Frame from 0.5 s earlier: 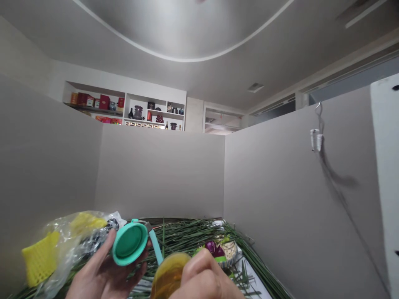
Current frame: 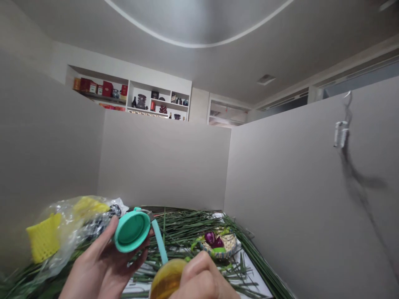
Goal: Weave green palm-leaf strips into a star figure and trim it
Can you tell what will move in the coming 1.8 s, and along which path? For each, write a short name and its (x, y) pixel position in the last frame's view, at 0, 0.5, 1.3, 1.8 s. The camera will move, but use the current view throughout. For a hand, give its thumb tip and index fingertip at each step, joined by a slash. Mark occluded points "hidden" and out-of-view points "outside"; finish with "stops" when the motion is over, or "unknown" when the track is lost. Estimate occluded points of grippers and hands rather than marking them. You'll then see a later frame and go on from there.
clear bottle of tea: hidden outside (156, 298) outside
turquoise bottle lid: (132, 230) (138, 228) (154, 250) (156, 253)
left hand: (126, 223)/(135, 215) (133, 223)/(140, 216) (164, 247)/(158, 225) (148, 231)/(162, 214)

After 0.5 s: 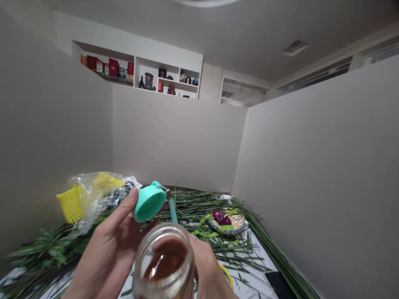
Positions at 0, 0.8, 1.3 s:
clear bottle of tea: (165, 270) (170, 265) (168, 279)
turquoise bottle lid: (150, 202) (167, 223) (168, 226)
left hand: (145, 196)/(151, 191) (177, 222)/(170, 201) (159, 205)/(173, 191)
right hand: outside/(141, 262) outside/(152, 267) outside/(144, 254)

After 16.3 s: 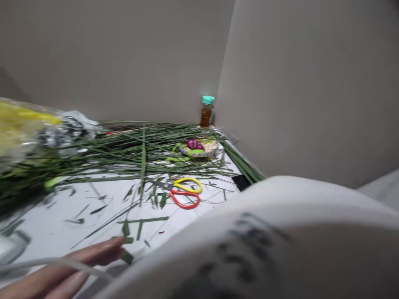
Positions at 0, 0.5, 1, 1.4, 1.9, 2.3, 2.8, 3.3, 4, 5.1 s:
green palm-leaf strip: (143, 164) (143, 164) (143, 164) (143, 164) (148, 157) (169, 141) (32, 149) (1, 133) hidden (0, 150)

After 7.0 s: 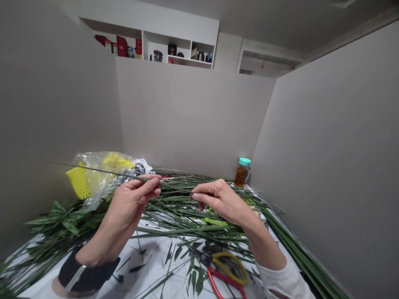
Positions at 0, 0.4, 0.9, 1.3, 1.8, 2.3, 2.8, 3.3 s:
green palm-leaf strip: (156, 181) (169, 189) (172, 191) (172, 190) (170, 189) (168, 190) (158, 182) hidden
left hand: (157, 174)/(158, 173) (169, 181)/(167, 179) (180, 190)/(175, 181) (182, 193)/(175, 179) (172, 187)/(169, 182) (165, 180)/(164, 180) (151, 174)/(153, 174) (172, 199)/(171, 196)
right hand: (192, 195)/(194, 208) (182, 196)/(180, 198) (182, 195)/(186, 202) (181, 192)/(183, 205) (178, 191)/(178, 203) (178, 193)/(176, 199) (185, 188)/(188, 195) (195, 198)/(196, 195)

